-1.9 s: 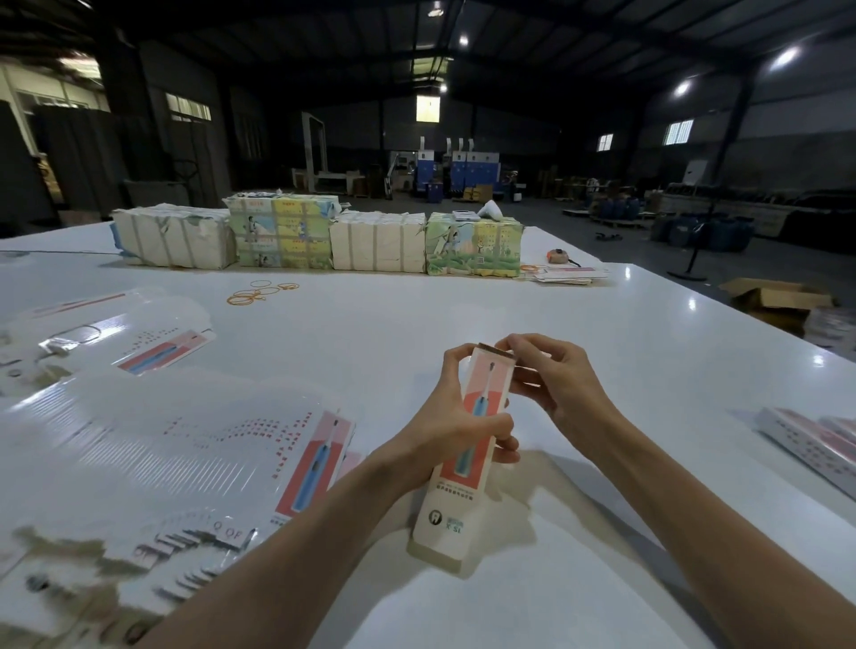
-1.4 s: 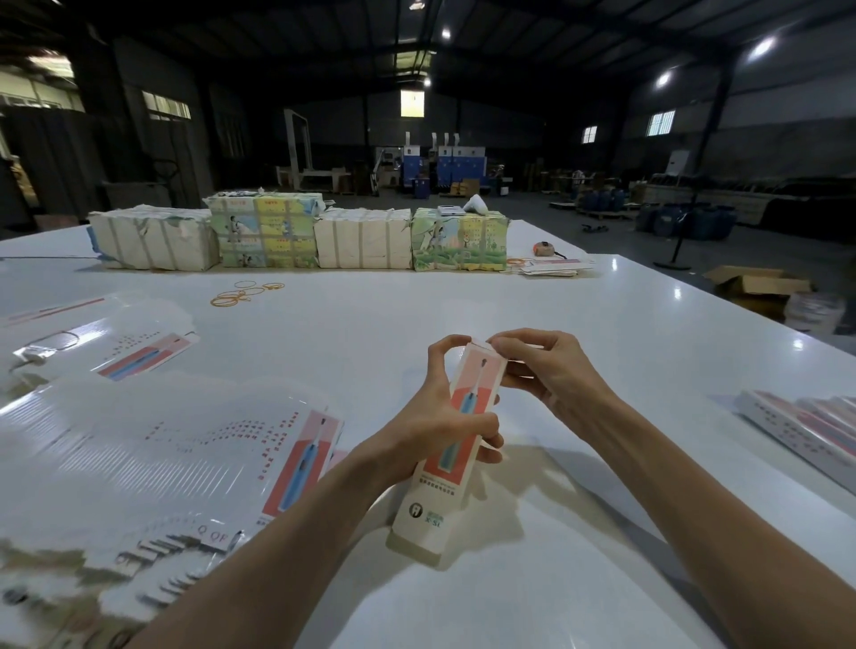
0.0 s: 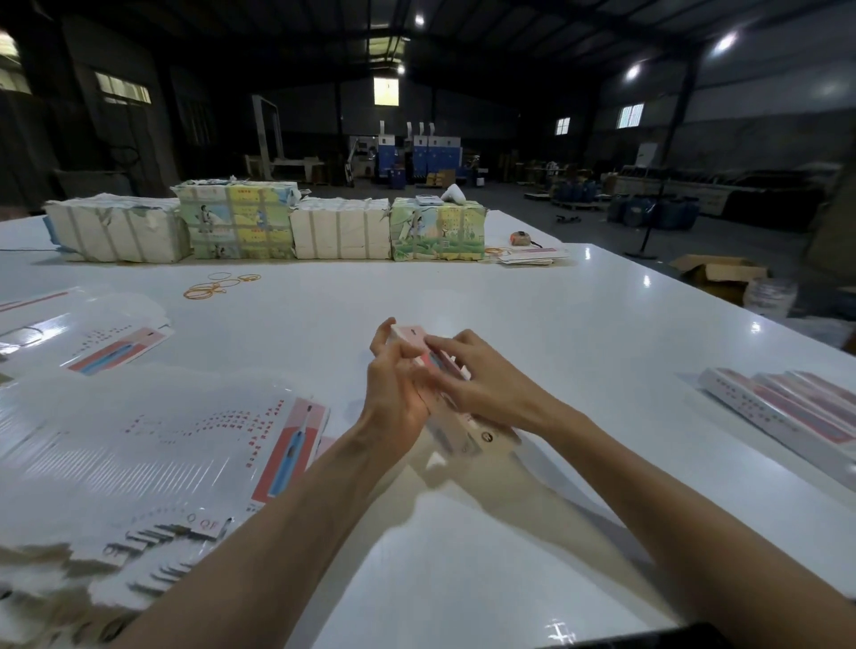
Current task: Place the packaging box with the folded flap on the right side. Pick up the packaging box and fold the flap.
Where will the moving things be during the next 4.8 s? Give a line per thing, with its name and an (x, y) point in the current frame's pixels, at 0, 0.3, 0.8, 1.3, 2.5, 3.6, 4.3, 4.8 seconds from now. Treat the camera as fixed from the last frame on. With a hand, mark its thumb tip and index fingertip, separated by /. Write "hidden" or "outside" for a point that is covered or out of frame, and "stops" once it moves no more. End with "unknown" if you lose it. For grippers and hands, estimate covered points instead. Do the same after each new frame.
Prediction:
white and pink toothbrush box: (448, 391) (500, 371) (764, 429) (762, 414) stops
white and pink toothbrush box: (284, 462) (284, 462) (284, 462) (284, 462) (301, 403) (442, 419) (443, 421) (432, 401)
left hand: (421, 352)/(411, 316) (467, 353)/(445, 336) (473, 394)/(495, 388) (465, 394)/(491, 392) (323, 393)/(305, 389) (435, 332)/(481, 371) (451, 332)/(487, 383) (413, 322)/(450, 341)
right hand: (420, 365)/(421, 335) (489, 390)/(495, 345) (733, 421)/(729, 387) (537, 344)/(532, 340) (470, 367)/(456, 371) (462, 332)/(461, 340) (467, 322)/(460, 343) (448, 326)/(453, 301)

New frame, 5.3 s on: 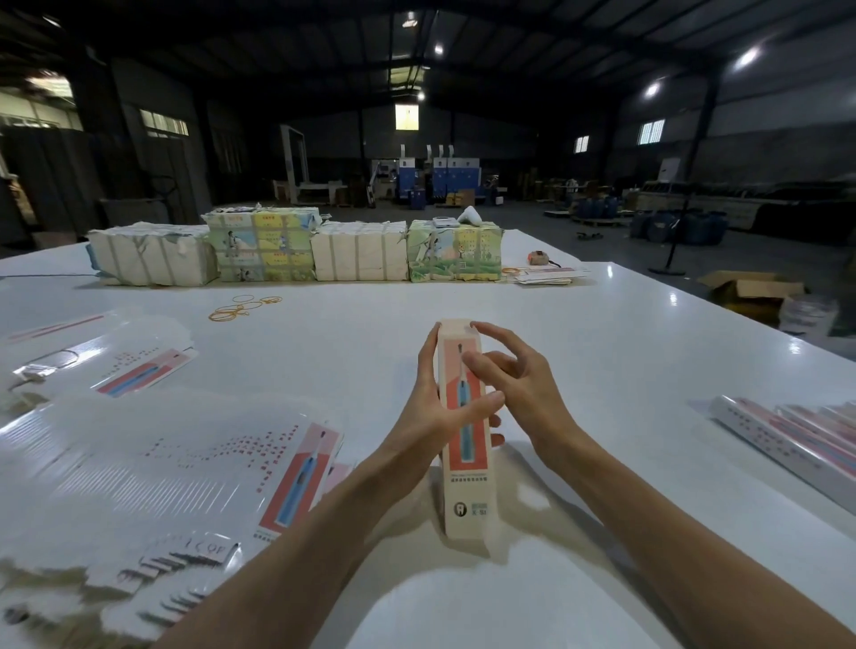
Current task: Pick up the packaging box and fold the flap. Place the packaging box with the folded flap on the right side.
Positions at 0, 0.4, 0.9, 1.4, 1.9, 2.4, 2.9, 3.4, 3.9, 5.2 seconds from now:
white and pink toothbrush box: (464, 428) (446, 442) (447, 454) (450, 456) (448, 457) (448, 450) (461, 461) (485, 432) (765, 475) (762, 470)
left hand: (504, 392)/(452, 325) (490, 410)/(458, 347) (501, 426)/(472, 355) (503, 437)/(470, 343) (505, 438)/(473, 344) (499, 417)/(460, 343) (449, 367)/(447, 369) (451, 373)/(446, 378) (477, 424)/(493, 427) (341, 487)/(296, 435)
right hand: (470, 349)/(472, 322) (494, 334)/(485, 328) (498, 339)/(476, 348) (493, 357)/(482, 354) (497, 356)/(483, 359) (478, 354)/(470, 347) (473, 371)/(461, 374) (458, 435)/(472, 417) (722, 457)/(729, 410) (492, 410)/(479, 414)

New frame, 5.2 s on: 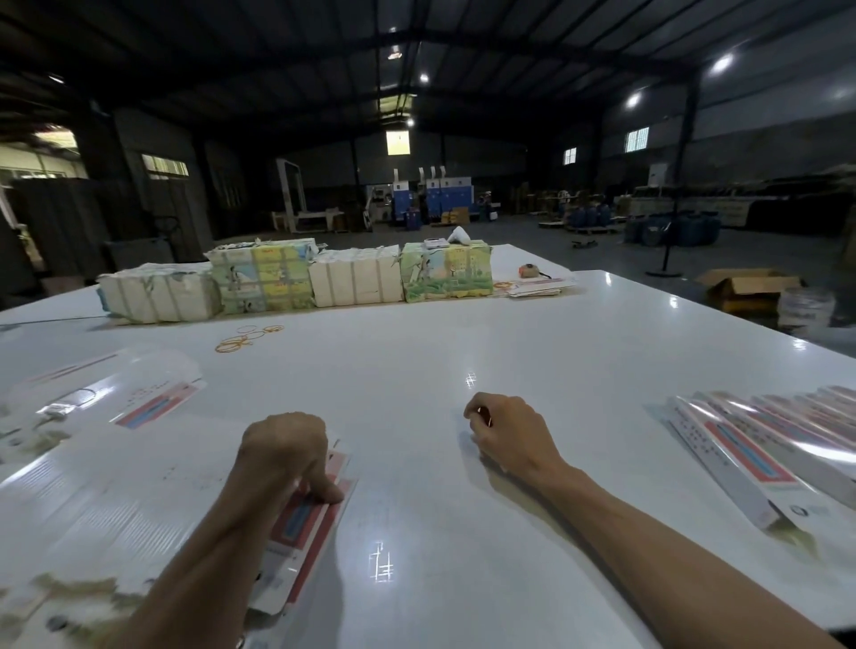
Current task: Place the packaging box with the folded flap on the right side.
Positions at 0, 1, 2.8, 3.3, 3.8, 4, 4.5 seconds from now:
white and pink toothbrush box: (297, 515) (441, 468) (445, 446) (431, 461) (441, 466) (439, 468) (438, 472)
left hand: (343, 498)/(300, 453) (429, 374)/(464, 413) unknown
right hand: (482, 418)/(470, 423) (460, 385)/(454, 371) (459, 368)/(462, 349) (443, 394)/(445, 382) (481, 368)/(470, 365) (481, 370)/(471, 367) (481, 370)/(471, 374)

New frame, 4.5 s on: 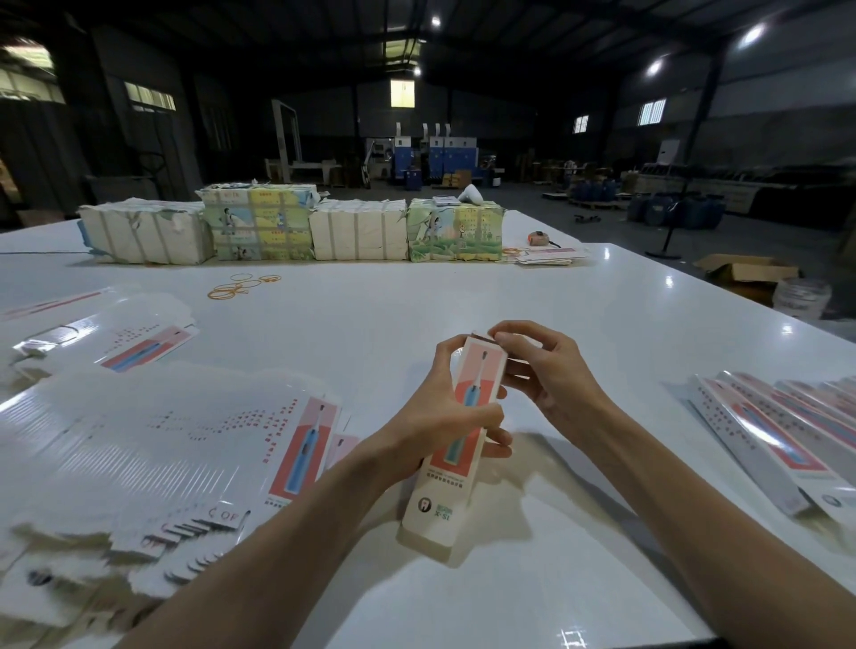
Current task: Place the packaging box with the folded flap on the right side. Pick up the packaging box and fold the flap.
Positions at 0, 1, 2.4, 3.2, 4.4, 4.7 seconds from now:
white and pink toothbrush box: (456, 439) (450, 436) (741, 438) (746, 429) stops
white and pink toothbrush box: (301, 459) (301, 459) (301, 459) (317, 449) (456, 420) (458, 427)
left hand: (502, 416)/(479, 342) (497, 402)/(464, 338) (501, 421)/(523, 424) (387, 416)/(355, 384) (464, 358)/(465, 378) (472, 359)/(474, 383)
right hand: (504, 335)/(492, 338) (484, 347)/(475, 347) (698, 419)/(694, 380) (512, 365)/(495, 370) (509, 351)/(494, 354) (494, 333)/(487, 313)

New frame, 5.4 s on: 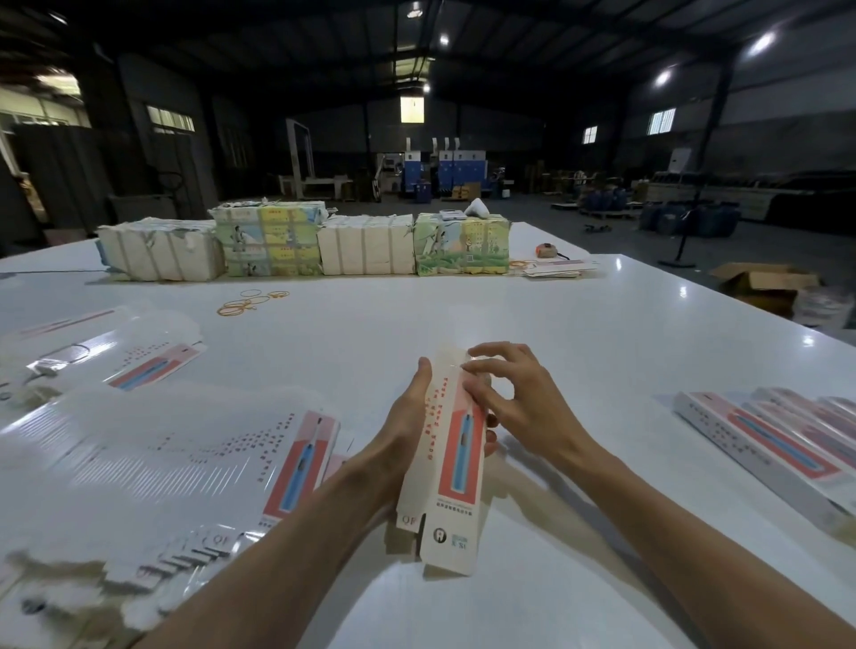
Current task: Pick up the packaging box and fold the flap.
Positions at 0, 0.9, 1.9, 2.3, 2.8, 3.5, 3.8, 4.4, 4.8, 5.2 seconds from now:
white and pink toothbrush box: (449, 458) (442, 440) (452, 440) (458, 447) (455, 452) (459, 458) (456, 460) (443, 453) (469, 437) (488, 405)
left hand: (434, 361)/(468, 398) (436, 348)/(477, 386) (497, 415)/(455, 337) (507, 427)/(464, 348) (503, 433)/(467, 352) (508, 445)/(473, 349) (504, 444)/(479, 349) (491, 427)/(461, 347) (477, 391)/(439, 344) (465, 369)/(445, 351)
right hand: (468, 378)/(462, 371) (466, 361)/(468, 339) (470, 357)/(466, 349) (503, 344)/(493, 335) (509, 338)/(495, 347) (505, 353)/(499, 357) (507, 360)/(491, 360) (480, 359)/(476, 359) (468, 367)/(473, 337) (472, 414)/(476, 380)

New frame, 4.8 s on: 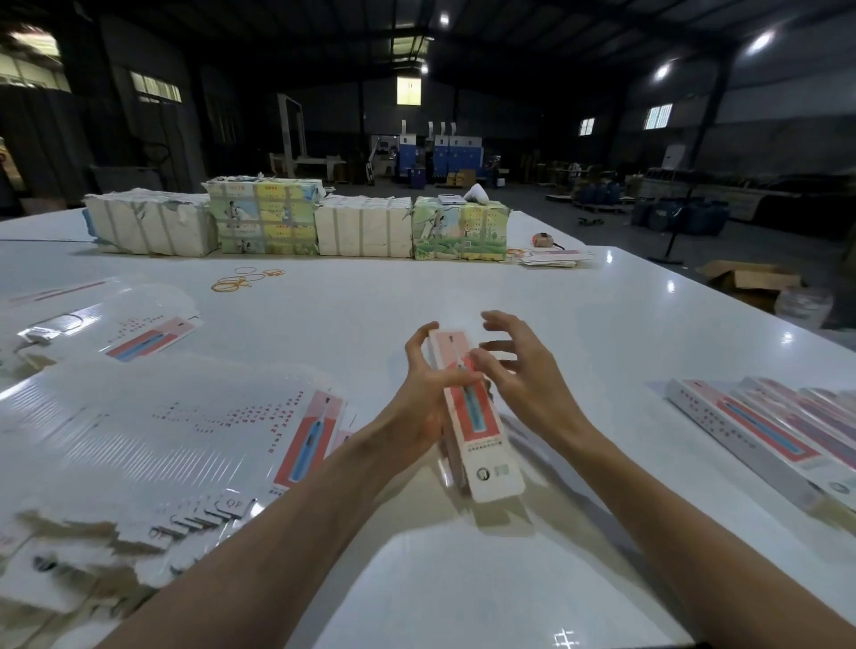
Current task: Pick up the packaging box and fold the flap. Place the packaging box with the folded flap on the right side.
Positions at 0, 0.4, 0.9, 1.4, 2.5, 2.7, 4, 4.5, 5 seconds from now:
white and pink toothbrush box: (472, 413) (492, 383) (725, 445) (741, 438) stops
white and pink toothbrush box: (306, 448) (306, 448) (306, 448) (306, 448) (300, 411) (363, 377) (463, 420) (435, 401) (467, 404)
left hand: (480, 371)/(442, 324) (469, 349)/(448, 331) (487, 417)/(517, 418) (485, 418)/(516, 422) (322, 404)/(295, 376) (389, 356)/(387, 353) (462, 338)/(507, 390) (434, 330)/(468, 363) (455, 322)/(459, 303)
right hand: (471, 348)/(477, 318) (474, 393)/(478, 360) (692, 428)/(682, 395) (584, 372)/(579, 351) (496, 374)/(480, 376) (494, 359)/(478, 357) (497, 331)/(486, 343) (476, 330)/(475, 309) (477, 330)/(482, 303)

